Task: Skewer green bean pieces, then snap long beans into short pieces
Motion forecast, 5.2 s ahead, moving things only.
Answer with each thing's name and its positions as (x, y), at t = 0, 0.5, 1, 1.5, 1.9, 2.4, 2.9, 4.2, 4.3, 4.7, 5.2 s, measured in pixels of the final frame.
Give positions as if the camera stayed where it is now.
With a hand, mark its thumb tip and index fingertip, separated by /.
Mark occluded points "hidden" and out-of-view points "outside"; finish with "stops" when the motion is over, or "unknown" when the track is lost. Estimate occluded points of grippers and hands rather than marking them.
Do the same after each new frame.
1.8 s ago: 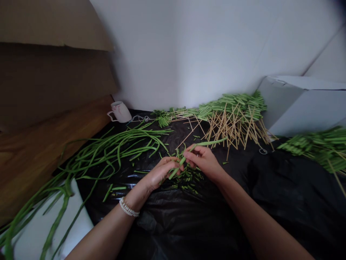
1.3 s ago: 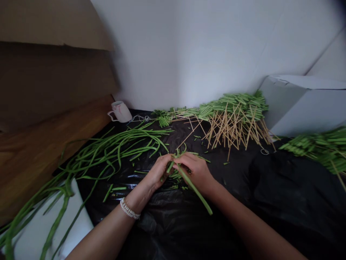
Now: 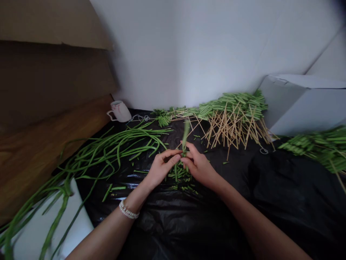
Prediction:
long green bean: (184, 143) (167, 148) (178, 157) (179, 156) (168, 149) (173, 153) (179, 151) (187, 155) (187, 154) (180, 154) (180, 156)
left hand: (180, 157)/(183, 153) (177, 151)/(174, 157) (178, 159)/(181, 152) (179, 158)/(179, 165) (170, 151)/(170, 148) (164, 149)/(160, 149) (172, 153)/(176, 146) (166, 160)/(167, 166) (170, 158)/(173, 163) (177, 157)/(178, 162) (178, 156)/(180, 165)
right hand: (184, 159)/(180, 144) (182, 158)/(184, 165) (182, 160)/(182, 164) (181, 159)/(183, 168) (186, 154)/(183, 152) (179, 160)/(178, 150) (185, 154)/(181, 151) (195, 141)/(195, 145) (195, 141)/(196, 145) (186, 153)/(183, 148) (186, 153)/(183, 160)

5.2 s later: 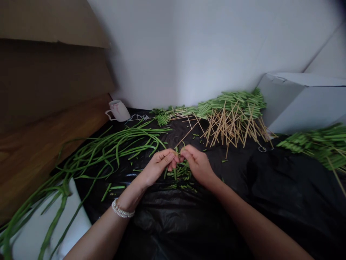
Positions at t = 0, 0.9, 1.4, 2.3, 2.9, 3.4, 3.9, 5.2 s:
long curved green bean: (146, 133) (146, 135) (154, 142) (200, 113) (213, 129) (210, 144) (209, 135) (209, 147)
left hand: (177, 155)/(179, 164) (146, 146)/(146, 144) (177, 164)/(181, 161) (184, 160)/(187, 170) (184, 162)/(183, 168) (172, 148)/(172, 154) (181, 175)/(173, 184) (173, 151)/(173, 155)
right hand: (185, 152)/(182, 159) (187, 154)/(184, 154) (186, 147)/(179, 153) (188, 145)/(185, 152) (190, 145)/(191, 147) (187, 146)/(188, 149) (195, 139)/(195, 148) (184, 151)/(187, 153)

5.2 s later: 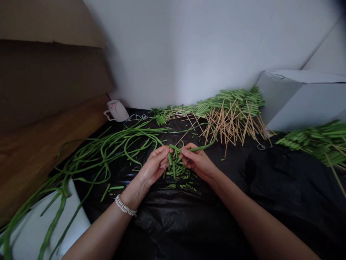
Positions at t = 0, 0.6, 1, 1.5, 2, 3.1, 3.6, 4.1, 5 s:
long curved green bean: (208, 145) (211, 134) (204, 134) (199, 132) (204, 143) (206, 139) (206, 139) (206, 139) (202, 132)
left hand: (172, 150)/(172, 154) (173, 155)/(171, 165) (179, 158)/(179, 166) (182, 160)/(182, 167) (174, 149)/(174, 154) unknown
right hand: (183, 149)/(185, 152) (195, 139)/(196, 146) (178, 156)/(180, 160) (181, 151)/(183, 153) (182, 149)/(183, 151) unknown

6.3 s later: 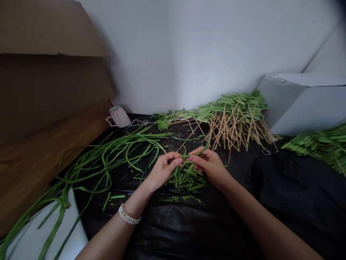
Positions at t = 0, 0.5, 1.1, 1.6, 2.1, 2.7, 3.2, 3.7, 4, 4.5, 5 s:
long curved green bean: (204, 148) (209, 146) (208, 147) (181, 138) (180, 140) (183, 140) (197, 144) (192, 147) (198, 145) stops
left hand: (186, 159)/(183, 165) (165, 144)/(164, 148) (182, 157)/(179, 165) (184, 160)/(182, 165) (186, 160)/(183, 166) (183, 160)/(182, 163) (192, 176)/(187, 177) (190, 168)/(189, 171) (189, 168)/(186, 171) (178, 154)/(176, 159) (187, 163)/(183, 167)
right hand: (190, 156)/(191, 156) (184, 163)/(185, 162) (187, 163)/(187, 161) (182, 166)/(183, 170) (185, 166)/(188, 174) (216, 142)/(218, 146) (194, 153)/(194, 155) (190, 158)/(187, 158) (193, 154)/(195, 155) (190, 158)/(194, 158) (188, 162)/(191, 160)

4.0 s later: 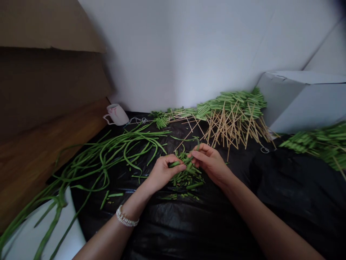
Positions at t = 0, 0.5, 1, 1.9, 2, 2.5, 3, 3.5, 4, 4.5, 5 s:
long curved green bean: (197, 143) (197, 146) (196, 145) (202, 146) (200, 146) (204, 144) (204, 147) (195, 152) (186, 147) (194, 144) (206, 158)
left hand: (187, 166)/(184, 169) (176, 152)/(174, 157) (185, 161)/(181, 165) (185, 163)/(184, 174) (187, 166)/(184, 175) (186, 165)/(186, 174) (188, 166)/(185, 170) (186, 166)/(185, 169) (184, 160)/(183, 164) (189, 169)/(187, 176) (165, 148)/(161, 156)
right hand: (191, 152)/(194, 153) (188, 155)/(192, 156) (186, 160)/(189, 158) (196, 149)/(198, 149) (193, 151)/(195, 151) (196, 148)/(197, 150) (184, 160)/(186, 162) (189, 160)/(189, 165) (177, 172)/(181, 180) (187, 155)/(190, 160) (184, 163)/(187, 167)

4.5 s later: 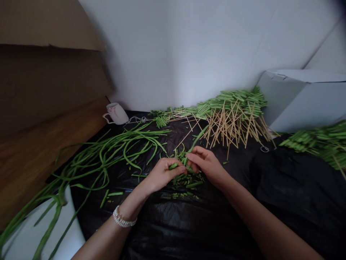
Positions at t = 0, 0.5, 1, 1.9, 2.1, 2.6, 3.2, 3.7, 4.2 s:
long curved green bean: (194, 143) (206, 157) (190, 155) (178, 157) (181, 158) (175, 165) (181, 165) (167, 164) (161, 158)
left hand: (188, 168)/(187, 175) (165, 147)/(161, 155) (183, 158)/(181, 163) (174, 152)/(173, 155) (170, 151)/(167, 156) (179, 153)/(176, 164) (183, 164)/(177, 174) (172, 151)/(172, 161) (161, 144)/(165, 145)
right hand: (187, 154)/(190, 158) (184, 162)/(187, 166) (192, 152)/(193, 153) (184, 159)/(186, 161) (183, 159)/(186, 164) (182, 165)/(180, 167) (184, 169)/(183, 173) (189, 154)/(189, 163) (188, 161)/(184, 159)

